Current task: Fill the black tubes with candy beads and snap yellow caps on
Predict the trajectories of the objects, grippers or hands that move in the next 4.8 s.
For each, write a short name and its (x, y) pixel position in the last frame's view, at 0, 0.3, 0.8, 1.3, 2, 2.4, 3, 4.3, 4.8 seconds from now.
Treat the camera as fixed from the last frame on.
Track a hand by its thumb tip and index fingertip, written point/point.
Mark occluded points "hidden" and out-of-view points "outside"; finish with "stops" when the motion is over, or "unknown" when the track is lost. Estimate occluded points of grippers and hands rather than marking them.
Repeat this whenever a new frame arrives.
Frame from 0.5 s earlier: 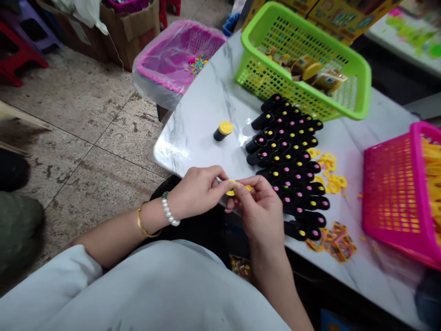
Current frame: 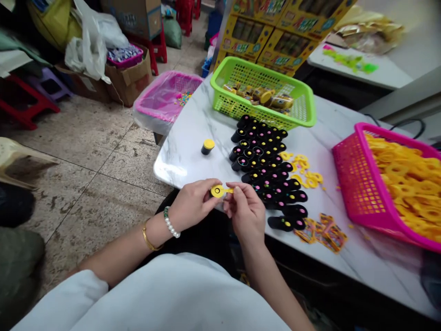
black tube with yellow cap: (207, 147) (207, 147) (207, 147) (212, 134) (227, 115) stops
black tube: (211, 194) (209, 195) (205, 179) (206, 144) hidden hidden hidden (215, 123) (215, 123)
yellow flip cap: (218, 191) (217, 193) (212, 175) (208, 139) hidden hidden hidden (218, 117) (218, 117)
left hand: (219, 199)/(223, 188) (217, 199)/(223, 194) (214, 183)/(210, 178) (216, 146)/(204, 132) (235, 120)/(221, 115) (229, 117)/(223, 116) (224, 121)/(230, 113) (249, 145)/(251, 143) (286, 236)/(290, 220)
right hand: (232, 186)/(228, 187) (222, 186)/(221, 184) (243, 202)/(243, 185) (388, 215)/(383, 208) (325, 182)/(323, 181) (330, 181)/(327, 180) (317, 178)/(316, 172) (322, 181)/(316, 180) (319, 179)/(314, 179)

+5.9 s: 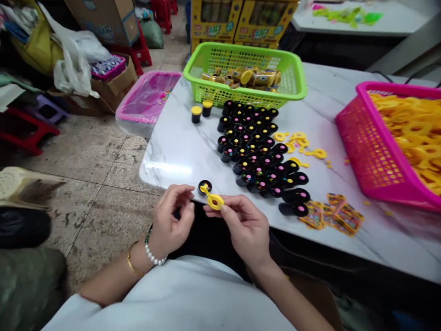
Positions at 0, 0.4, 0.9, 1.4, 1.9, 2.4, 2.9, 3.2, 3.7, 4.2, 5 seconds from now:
black tube: (205, 188) (205, 188) (205, 188) (199, 194) (201, 194) (201, 193) (202, 190) (201, 195) (190, 134) (193, 146) (194, 147)
yellow flip cap: (215, 201) (211, 214) (209, 220) (211, 192) (211, 191) (212, 190) (209, 188) (204, 190) (194, 132) (197, 145) (200, 145)
left hand: (193, 203)/(196, 193) (209, 218)/(203, 217) (205, 223)/(207, 218) (208, 194)/(208, 186) (210, 197)/(211, 198) (205, 180)/(217, 188) (202, 188)/(210, 190) (208, 193)/(215, 180) (197, 142)/(198, 131) (198, 152)/(202, 141) (199, 153)/(197, 149)
right hand: (219, 205)/(217, 207) (213, 221)/(215, 226) (206, 224)/(211, 221) (209, 182)/(217, 186) (209, 182)/(218, 186) (212, 179)/(216, 186) (199, 184)/(208, 186) (206, 183)/(209, 186) (343, 147)/(342, 151) (233, 133)/(232, 130) (195, 143)/(194, 136)

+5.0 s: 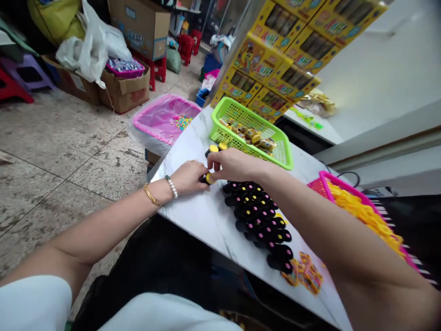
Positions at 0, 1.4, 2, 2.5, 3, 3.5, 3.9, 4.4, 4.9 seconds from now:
black tube: (205, 178) (212, 158) stops
yellow flip cap: (209, 177) (216, 154) stops
black tube: (280, 265) (280, 265) (250, 263) (205, 228) (206, 229) stops
yellow flip cap: hidden (332, 279) (274, 288) (214, 228) stops
left hand: (209, 186)/(206, 180) (277, 286)/(276, 266) (256, 270)/(258, 253) (217, 232)/(214, 224) (218, 233)/(212, 225) (217, 239)/(213, 227) (217, 222)/(214, 229) (216, 236)/(215, 225) (213, 233)/(214, 226)
right hand: (213, 178)/(212, 171) (336, 269)/(331, 277) (286, 287)/(280, 287) (222, 220)/(222, 224) (222, 220)/(225, 225) (219, 220)/(223, 224) (219, 220)/(222, 223) (223, 218)/(219, 224) (217, 231)/(218, 219)

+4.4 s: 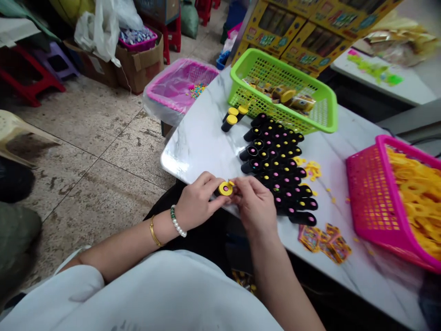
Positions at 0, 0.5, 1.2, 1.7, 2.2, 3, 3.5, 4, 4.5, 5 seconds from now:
black tube: (218, 190) (222, 191) (226, 133) stops
yellow flip cap: (225, 188) (226, 188) (231, 127) stops
black tube: hidden hidden hidden (264, 190) (232, 191) (222, 189) stops
yellow flip cap: hidden hidden (307, 186) (319, 196) (337, 249) (231, 190) stops
left hand: (229, 195)/(228, 186) (226, 193)/(227, 188) (235, 142)/(234, 126) (271, 200)/(265, 186) (231, 193)/(235, 186) (225, 192)/(226, 185) (224, 191)/(227, 184) (225, 191)/(226, 186) (233, 181)/(230, 188) (225, 193)/(231, 184)
right hand: (236, 178)/(233, 185) (229, 189)/(231, 180) (319, 184)/(320, 180) (319, 194)/(317, 195) (330, 241)/(325, 225) (232, 189)/(236, 183) (230, 183)/(234, 185) (230, 183)/(235, 185) (228, 181)/(232, 185) (246, 183)/(233, 186)

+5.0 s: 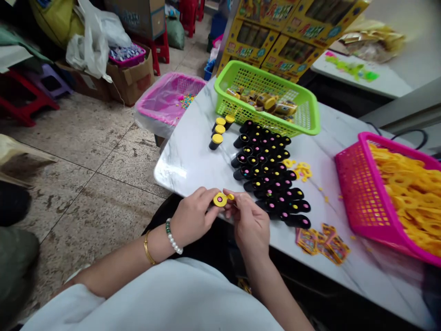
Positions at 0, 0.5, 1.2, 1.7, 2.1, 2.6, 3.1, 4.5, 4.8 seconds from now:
black tube: (214, 201) (214, 200) (207, 202) (204, 202) (195, 140) (206, 141) stops
yellow flip cap: (220, 200) (222, 198) (217, 202) (214, 202) (200, 137) (209, 135) stops
yellow flip cap: hidden hidden hidden hidden hidden (315, 171) (322, 250) (244, 212) (224, 200)
left hand: (217, 204)/(222, 194) (217, 205)/(223, 198) (212, 208)/(222, 201) (209, 207)/(214, 204) (203, 145)/(199, 138) (230, 198)/(230, 190) (283, 245)/(278, 228) (218, 198)/(218, 191) (217, 200)/(216, 191)
right hand: (235, 194)/(225, 197) (216, 192)/(222, 191) (228, 200)/(225, 200) (215, 205)/(221, 203) (326, 169)/(322, 169) (308, 172)/(317, 173) (311, 254)/(322, 241) (245, 213)/(238, 206) (227, 197)/(224, 193)

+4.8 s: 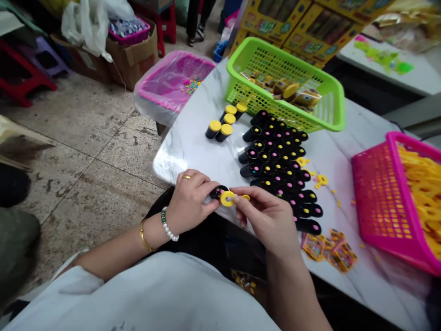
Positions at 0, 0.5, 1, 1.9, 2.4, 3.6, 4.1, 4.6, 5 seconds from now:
black tube: (218, 193) (213, 195) (215, 195) (216, 194) (213, 152) stops
yellow flip cap: (228, 199) (221, 193) (222, 192) (226, 192) (218, 145) (221, 148) stops
black tube: (289, 218) (289, 218) (289, 218) (289, 218) (289, 218) (232, 202) (224, 199) (222, 201) (221, 203)
yellow flip cap: hidden hidden hidden hidden hidden (277, 240) (234, 206) (231, 201) (230, 202)
left hand: (220, 197)/(220, 188) (216, 199)/(219, 194) (226, 194)/(227, 186) (221, 200)/(229, 192) (220, 154)/(218, 135) (235, 207)/(235, 197) (232, 205)/(229, 196) (232, 209)/(231, 200) (226, 205)/(229, 202)
right hand: (232, 196)/(228, 190) (222, 188)/(225, 189) (224, 188)/(226, 190) (215, 188)/(229, 191) (364, 177)/(356, 177) (273, 240)/(277, 228) (236, 202)/(231, 196) (227, 197)/(234, 199) (229, 191)/(239, 199)

